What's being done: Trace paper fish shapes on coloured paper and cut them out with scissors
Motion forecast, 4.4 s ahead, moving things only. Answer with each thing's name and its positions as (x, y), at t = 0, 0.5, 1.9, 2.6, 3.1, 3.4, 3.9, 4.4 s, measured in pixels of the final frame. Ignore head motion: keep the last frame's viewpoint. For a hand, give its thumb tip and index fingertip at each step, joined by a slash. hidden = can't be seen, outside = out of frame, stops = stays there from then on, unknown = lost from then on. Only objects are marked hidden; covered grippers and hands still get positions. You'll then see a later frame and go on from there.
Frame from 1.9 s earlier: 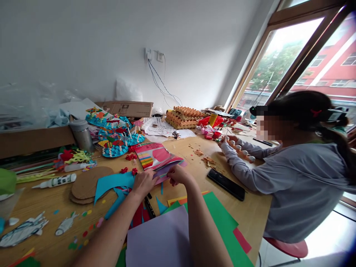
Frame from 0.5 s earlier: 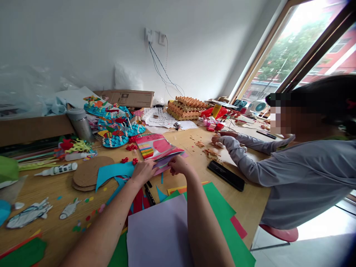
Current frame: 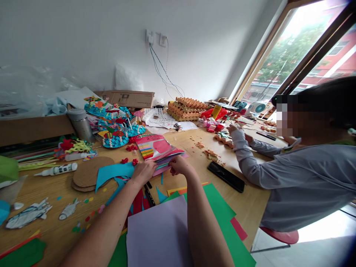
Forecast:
left hand: (157, 166)/(158, 166) (159, 167)/(158, 165) (150, 160)/(151, 162) (156, 163)/(154, 162) stops
right hand: (170, 167)/(169, 169) (170, 166)/(169, 168) (160, 156)/(160, 163) (161, 162)/(160, 164) stops

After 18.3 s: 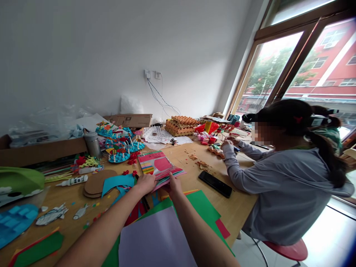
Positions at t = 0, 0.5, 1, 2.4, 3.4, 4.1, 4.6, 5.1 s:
pink plastic-wrapped pack of coloured paper: (158, 167) (159, 167) (159, 170) (166, 171) (166, 172) (164, 170) (164, 171) (165, 173)
left hand: (158, 183)/(154, 180) (160, 185)/(156, 183) (157, 185)/(155, 182) (155, 164)/(157, 165) (160, 169)/(162, 169) (160, 169)/(162, 169) (160, 171)/(161, 170) (164, 176)/(160, 172)
right hand: (169, 173)/(167, 174) (171, 176)/(170, 177) (164, 176)/(165, 177) (177, 174)/(179, 173) (186, 178)/(185, 175) (185, 174)/(183, 174) (186, 171)/(179, 172) (177, 179)/(180, 177)

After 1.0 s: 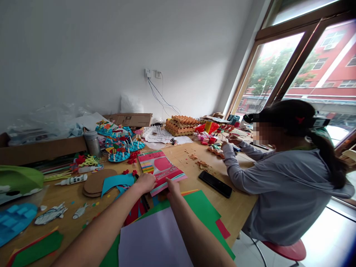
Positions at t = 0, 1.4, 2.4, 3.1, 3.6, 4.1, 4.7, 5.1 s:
pink plastic-wrapped pack of coloured paper: (159, 169) (166, 171) (166, 171) (164, 170) (164, 171) (165, 173) (167, 179) (151, 198)
left hand: (157, 185)/(155, 181) (155, 164)/(157, 165) (160, 169)/(162, 169) (160, 169)/(162, 169) (160, 170)/(161, 170) (164, 175)/(160, 171) (93, 166)/(118, 160) (96, 183)/(98, 180)
right hand: (164, 176)/(165, 177) (177, 174)/(179, 173) (186, 178)/(186, 175) (185, 174)/(183, 173) (186, 171)/(179, 172) (177, 179)/(180, 177) (193, 190)/(191, 186) (185, 199)/(181, 196)

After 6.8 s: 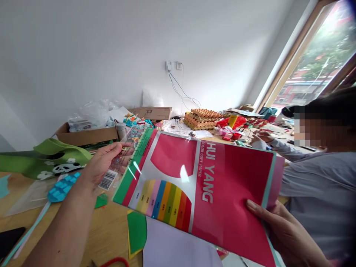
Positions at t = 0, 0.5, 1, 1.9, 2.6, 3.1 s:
pink plastic-wrapped pack of coloured paper: (192, 189) (198, 177) (172, 169) (148, 168) stops
left hand: (127, 146)/(130, 144) (125, 137)/(132, 135) unknown

